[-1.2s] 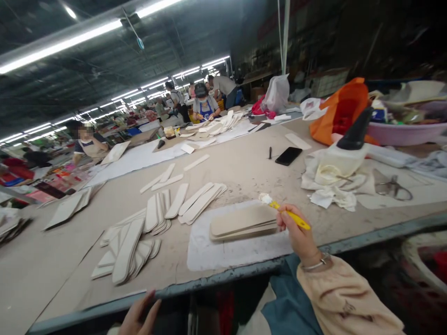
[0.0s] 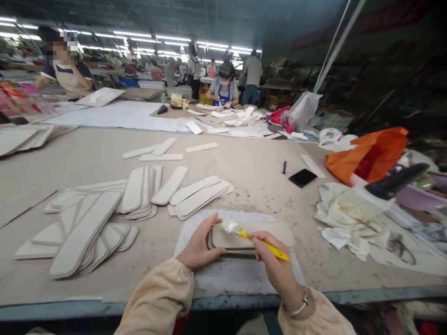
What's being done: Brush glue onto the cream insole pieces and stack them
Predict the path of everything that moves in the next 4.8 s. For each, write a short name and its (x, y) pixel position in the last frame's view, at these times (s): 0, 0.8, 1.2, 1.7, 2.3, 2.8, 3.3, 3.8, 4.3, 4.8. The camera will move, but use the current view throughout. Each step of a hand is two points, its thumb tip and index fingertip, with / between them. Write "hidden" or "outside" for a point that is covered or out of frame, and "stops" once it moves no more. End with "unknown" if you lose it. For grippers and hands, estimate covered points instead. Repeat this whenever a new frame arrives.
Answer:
yellow-handled glue brush: (257, 241) (311, 243) (265, 244) (293, 246) (274, 247) (271, 239) (298, 241) (303, 259) (298, 268) (310, 265)
right hand: (256, 240)/(250, 241) (309, 240)/(300, 239) (264, 244)/(257, 245) (292, 246)/(283, 247) (271, 247)/(264, 247) (267, 240)/(260, 241) (295, 241)/(287, 240) (296, 256)/(288, 252) (291, 267)/(284, 260) (303, 261)/(295, 258)

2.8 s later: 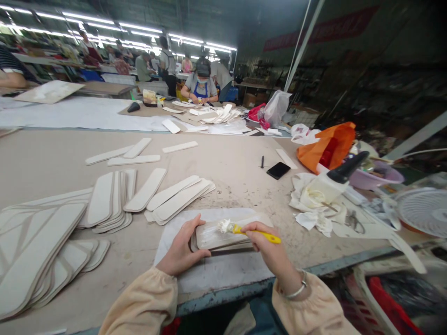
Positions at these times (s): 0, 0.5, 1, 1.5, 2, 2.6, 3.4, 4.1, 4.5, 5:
yellow-handled glue brush: (250, 232) (274, 230) (279, 245) (275, 254) (285, 249) (297, 240) (302, 236) (298, 240) (282, 217) (275, 217)
cream insole piece: hidden hidden (178, 192) (178, 192) (178, 192) (183, 190) (190, 185) (261, 283) (243, 231) (240, 233)
left hand: (209, 251)/(201, 215) (207, 248)/(201, 216) (206, 246)/(201, 216) (206, 246)/(202, 218) (206, 247)/(203, 221) (174, 200)/(171, 196) (174, 189)/(173, 192) (236, 288)/(229, 278) (205, 228)/(198, 221) (204, 230)/(199, 222)
right hand: (247, 233)/(240, 235) (272, 230)/(265, 230) (272, 243)/(266, 241) (269, 254)/(262, 250) (279, 247)/(272, 245) (292, 247)/(291, 239) (293, 243)/(292, 235) (287, 241)/(294, 247) (272, 219)/(276, 222) (267, 220)/(269, 222)

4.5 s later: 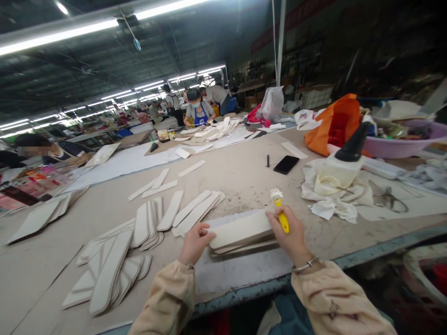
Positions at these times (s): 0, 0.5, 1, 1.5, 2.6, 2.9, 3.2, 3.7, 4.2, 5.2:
yellow-handled glue brush: (280, 210) (278, 212) (280, 208) (284, 208) (294, 221) (295, 219) (292, 219) (290, 219) (288, 221) (284, 227)
cream insole piece: (241, 229) (242, 232) (242, 232) (242, 225) (257, 214) (259, 212) (249, 207) (243, 207) (246, 212) (242, 219)
left hand: (215, 232)/(210, 228) (217, 235)/(213, 229) (217, 234)/(213, 230) (217, 225)/(211, 223) (230, 179)/(224, 177) (231, 182)/(231, 179) (222, 184)/(221, 180) (219, 188)/(215, 181) (218, 189)/(216, 185) (226, 204)/(222, 200)
right hand: (270, 214)/(277, 216) (271, 216)/(274, 218) (271, 217)/(272, 213) (271, 219)/(278, 213) (283, 226)/(290, 228) (284, 225)/(292, 228) (280, 225)/(289, 225) (279, 225)/(287, 225) (277, 225)/(284, 227) (275, 233)/(284, 231)

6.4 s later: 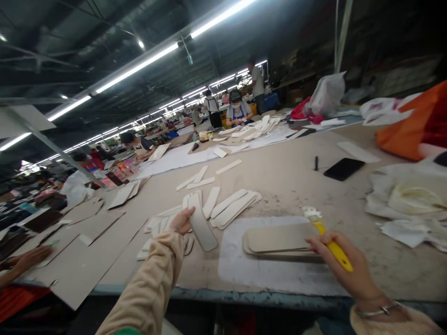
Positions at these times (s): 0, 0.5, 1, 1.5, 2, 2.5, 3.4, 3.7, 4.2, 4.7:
yellow-handled glue brush: (328, 239) (326, 236) (328, 236) (296, 232) (294, 227) (319, 239) (316, 236) (285, 242) (309, 243) (318, 246)
cream insole piece: (200, 222) (205, 208) stops
left hand: (196, 209)/(197, 206) (211, 190)/(208, 188) (260, 252)/(255, 223) (258, 253)/(251, 222) (257, 250)/(250, 221) (259, 251)/(250, 222) (260, 254)/(250, 221) (259, 254)/(250, 221) stops
right hand: (313, 245)/(321, 244) (315, 240)/(319, 242) (337, 233)/(325, 232) (300, 224)/(295, 229) (293, 219)/(291, 227) (315, 240)/(316, 244) (314, 229)/(311, 235) (285, 233)/(283, 241) (303, 244)/(302, 245) (315, 248)/(310, 245)

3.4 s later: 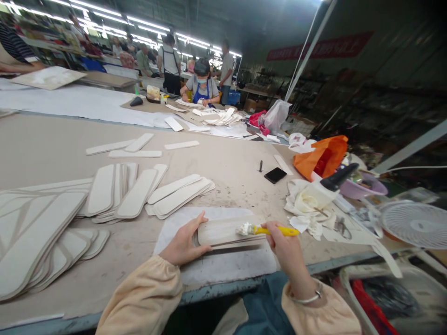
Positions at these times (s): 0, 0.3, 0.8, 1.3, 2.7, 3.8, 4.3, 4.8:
yellow-handled glue brush: (267, 231) (240, 236) (258, 236) (265, 238) (254, 254) (248, 242) (247, 237) (271, 236)
right hand: (268, 224)/(262, 229) (243, 228)/(237, 235) (254, 238)/(251, 237) (262, 240)/(257, 237) (252, 260)/(246, 249) (245, 237)/(240, 244) (245, 234)/(239, 236) (269, 234)/(261, 234)

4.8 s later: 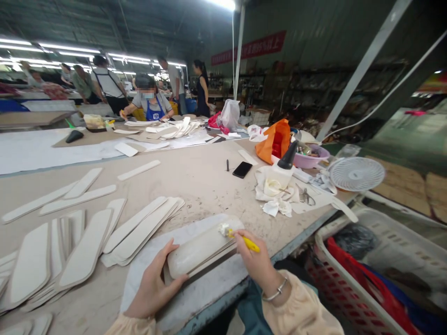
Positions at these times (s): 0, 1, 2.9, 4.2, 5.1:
yellow-handled glue brush: (240, 237) (244, 244) (255, 239) (236, 213) (214, 234)
cream insole piece: (135, 223) (135, 223) (206, 301) (204, 246) (195, 251)
left hand: (182, 273)/(173, 242) (181, 279)/(175, 246) (176, 331)/outside (178, 256)/(172, 252) (180, 255)/(173, 252)
right hand: (236, 236)/(231, 238) (240, 254)/(236, 244) (249, 251)/(249, 243) (231, 217)/(230, 215) (215, 241)/(212, 242)

